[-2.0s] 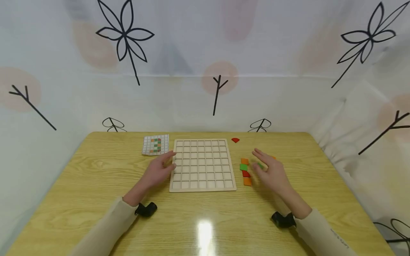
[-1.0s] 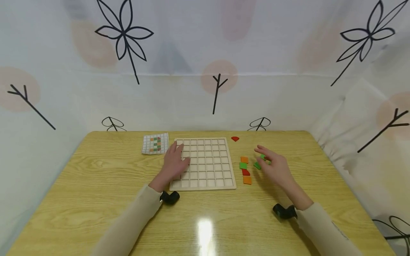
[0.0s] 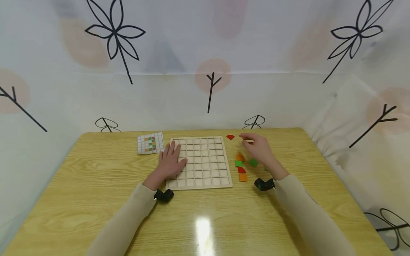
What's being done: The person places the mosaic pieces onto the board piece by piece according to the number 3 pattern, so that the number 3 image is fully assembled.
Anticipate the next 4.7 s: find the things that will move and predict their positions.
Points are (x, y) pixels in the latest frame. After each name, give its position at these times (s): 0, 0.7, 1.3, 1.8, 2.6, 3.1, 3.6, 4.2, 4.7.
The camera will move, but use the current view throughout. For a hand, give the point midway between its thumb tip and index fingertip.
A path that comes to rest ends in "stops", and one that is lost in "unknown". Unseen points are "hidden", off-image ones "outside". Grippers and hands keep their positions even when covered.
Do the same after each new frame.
left hand: (189, 151) (190, 155) (193, 158) (192, 164) (191, 163) (186, 167) (185, 167) unknown
right hand: (247, 139) (238, 138) (237, 138) (236, 139) (234, 140) stops

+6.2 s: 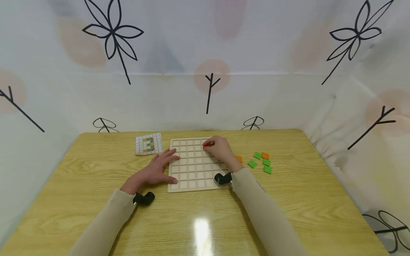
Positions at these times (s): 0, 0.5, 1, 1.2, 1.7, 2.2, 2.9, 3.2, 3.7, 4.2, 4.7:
right hand: (209, 148) (210, 147) (210, 146) (210, 146) (209, 147) (209, 146) (218, 141) (228, 141) (240, 150) (242, 162) (244, 166)

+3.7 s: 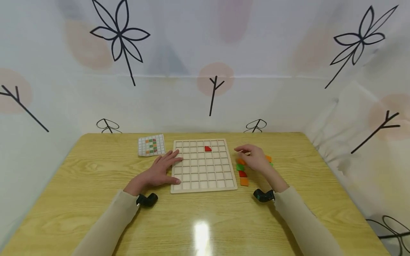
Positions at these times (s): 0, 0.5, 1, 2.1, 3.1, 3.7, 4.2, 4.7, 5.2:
green square tile: (240, 168) (240, 168) (241, 168) (245, 169) (242, 164) (227, 158) (213, 153) (204, 150) (203, 149)
right hand: (243, 153) (245, 164) (247, 168) (251, 171) (248, 166) (232, 159) (219, 154) (210, 150) (208, 150)

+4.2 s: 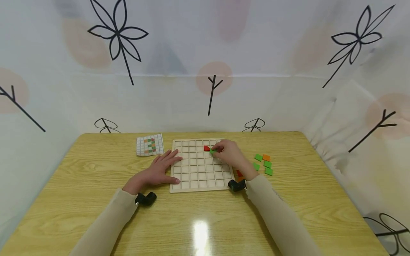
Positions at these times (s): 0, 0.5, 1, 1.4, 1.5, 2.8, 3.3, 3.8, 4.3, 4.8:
green square tile: (212, 152) (203, 149) (202, 149) stops
right hand: (218, 153) (208, 150) (207, 150) (206, 150) (206, 150) (205, 148) (213, 143) (230, 145) (245, 154) (247, 159)

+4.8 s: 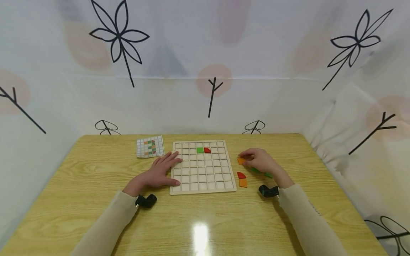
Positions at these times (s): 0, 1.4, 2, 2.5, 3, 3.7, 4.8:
orange square tile: (242, 161) (238, 157) (224, 155) (215, 153) (206, 151) (194, 151) (193, 151)
right hand: (247, 161) (243, 157) (229, 156) (219, 154) (210, 151) (198, 151) (197, 151)

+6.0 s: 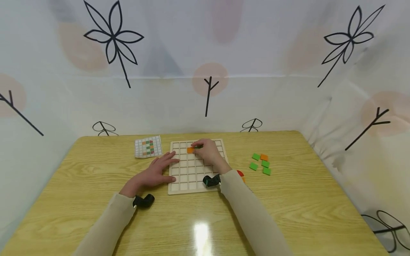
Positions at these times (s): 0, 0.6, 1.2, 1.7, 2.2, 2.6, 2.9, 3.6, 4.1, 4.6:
right hand: (197, 149) (204, 147) (220, 153) (236, 166) (245, 178) (247, 181) stops

